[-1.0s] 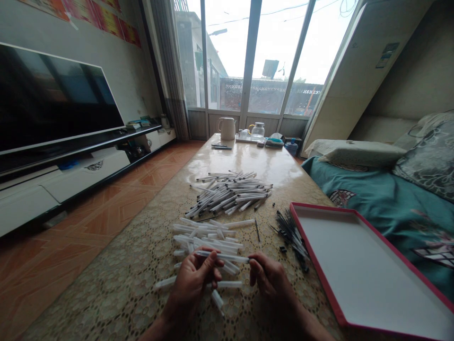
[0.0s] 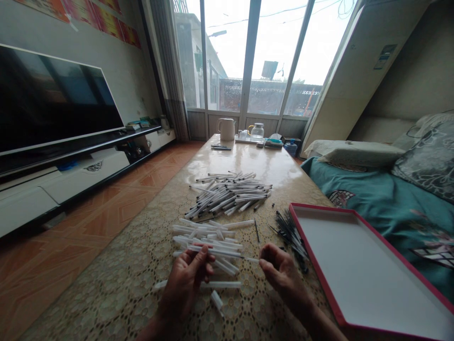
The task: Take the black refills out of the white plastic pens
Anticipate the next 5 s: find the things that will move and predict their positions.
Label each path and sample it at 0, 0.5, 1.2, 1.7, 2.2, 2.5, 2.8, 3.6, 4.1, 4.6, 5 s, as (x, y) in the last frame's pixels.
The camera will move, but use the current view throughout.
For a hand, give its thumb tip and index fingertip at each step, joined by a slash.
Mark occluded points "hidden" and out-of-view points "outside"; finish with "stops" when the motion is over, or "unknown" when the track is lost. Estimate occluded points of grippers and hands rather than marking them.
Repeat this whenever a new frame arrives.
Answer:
black pen refill: (248, 259) (302, 218) (344, 292) stops
white plastic pen: hidden hidden hidden (246, 200) (235, 250) (236, 278) (234, 276) (235, 274) (234, 282) (244, 265) (246, 257)
left hand: (209, 248)/(209, 248) (213, 248)/(206, 234) (213, 252)/(210, 244) (215, 255)/(213, 248) (223, 268)/(224, 250) (232, 281)/(235, 278) (230, 278)/(227, 282) (228, 265)/(221, 286) (217, 305)/(225, 288) (218, 278)/(231, 254) (217, 248)/(229, 231)
right hand: (260, 259)/(267, 267) (307, 227)/(314, 223) (250, 236)/(248, 237) (251, 206)/(245, 206) (244, 261)/(241, 262) (244, 282)/(249, 288) (246, 283)/(254, 300) (244, 280)/(250, 289) (246, 289)/(254, 301) (250, 274)/(260, 291) (252, 267)/(260, 284)

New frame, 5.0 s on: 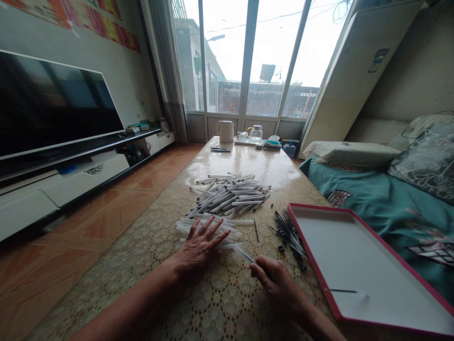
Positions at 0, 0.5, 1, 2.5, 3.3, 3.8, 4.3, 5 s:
white plastic pen: (246, 256) (236, 267) (233, 283) (225, 255) (230, 258) (229, 257) (224, 255) (218, 255)
left hand: (217, 248)/(229, 231) (217, 259)/(227, 238) (228, 286)/(221, 286) (215, 255)/(215, 253) (217, 257)/(214, 264) (217, 256)/(213, 264) (213, 252)/(213, 256) (213, 253)/(218, 251)
right hand: (252, 266)/(260, 282) (244, 276)/(248, 293) (239, 283)/(253, 303) (249, 257)/(252, 278) (251, 252)/(254, 271) (247, 260)/(249, 258) (245, 261)/(249, 273) (240, 265)/(241, 269)

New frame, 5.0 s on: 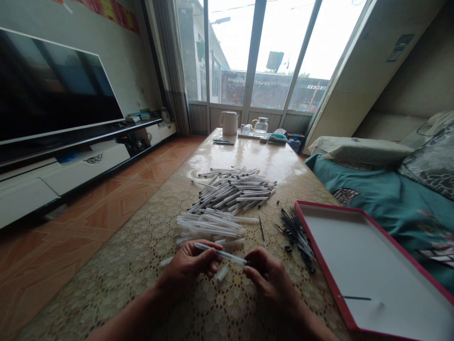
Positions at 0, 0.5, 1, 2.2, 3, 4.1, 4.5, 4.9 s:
white plastic pen: (222, 254) (223, 253) (222, 253) (221, 251) (220, 243) hidden hidden hidden
white plastic pen: hidden hidden hidden hidden hidden (253, 195) (235, 257) (234, 284)
left hand: (217, 252)/(222, 250) (217, 251)/(221, 249) (217, 251)/(221, 249) (216, 249)/(220, 247) (216, 257)/(218, 243) (208, 249)/(215, 246) (217, 262)/(224, 244) (230, 288)/(228, 281)
right hand: (246, 265)/(246, 269) (249, 263)/(247, 275) (247, 265)/(249, 273) (246, 265)/(248, 272) (309, 228)/(318, 221) (257, 202)/(253, 202) (248, 268)/(244, 271) (241, 292)/(248, 306)

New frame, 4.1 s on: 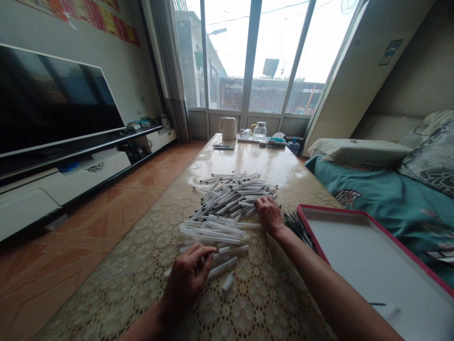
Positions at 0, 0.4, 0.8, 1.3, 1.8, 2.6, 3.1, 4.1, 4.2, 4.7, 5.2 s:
white plastic pen: (255, 200) (239, 264) (240, 294) (242, 304) (265, 272) (227, 258) stops
left hand: (212, 257)/(219, 254) (222, 270)/(228, 252) (236, 298)/(234, 291) (236, 309)/(225, 308) (221, 260)/(220, 238) (215, 254)/(217, 252) stops
right hand: (260, 206)/(256, 207) (254, 276)/(250, 279) (248, 302)/(255, 316) (248, 309)/(259, 315) (269, 281)/(271, 290) (256, 258)/(254, 282) (255, 264)/(254, 284) (252, 270)/(252, 271) (254, 267)/(252, 273) (258, 266)/(257, 284) (256, 267)/(253, 267)

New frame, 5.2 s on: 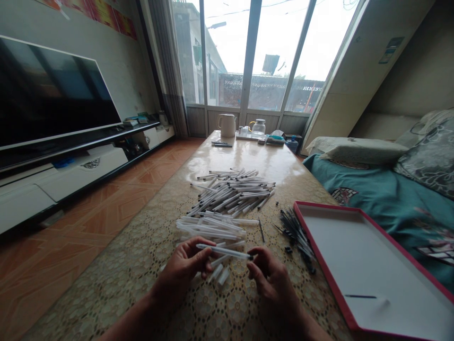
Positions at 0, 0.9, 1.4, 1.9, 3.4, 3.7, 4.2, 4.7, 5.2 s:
white plastic pen: (223, 252) (224, 252) (222, 249) (204, 234) (215, 247) hidden hidden hidden hidden
black pen refill: hidden hidden hidden (246, 243) (268, 248) (306, 227) (294, 224) hidden hidden
white plastic pen: hidden hidden hidden hidden hidden hidden hidden (256, 203) (251, 230)
left hand: (212, 251)/(214, 248) (213, 252)/(215, 249) (211, 247)/(211, 244) (196, 236)/(196, 231) (212, 255)/(218, 244) (205, 249)/(211, 244) (204, 251)/(211, 249) (206, 253)/(213, 251) (212, 260)/(218, 241)
right hand: (251, 262)/(248, 262) (254, 261)/(249, 275) (255, 257)/(253, 258) (263, 251)/(261, 257) (267, 251)/(266, 254) (311, 230)/(323, 227) (260, 228)/(259, 226) (265, 207)/(259, 208) (273, 226)/(273, 222)

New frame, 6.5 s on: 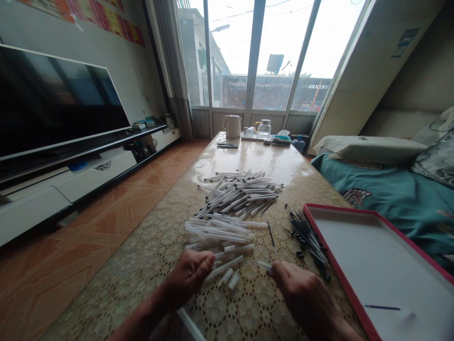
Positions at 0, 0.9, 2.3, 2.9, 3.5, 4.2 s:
white plastic pen: (267, 266) (230, 271) (233, 257) stops
left hand: (216, 258)/(205, 283) (235, 278)/(236, 274) (224, 257)/(223, 254) stops
right hand: (271, 274)/(276, 286) (241, 282)/(243, 297) (260, 268)/(258, 274) (261, 269)/(260, 282) (264, 267)/(262, 285) (262, 267)/(257, 281)

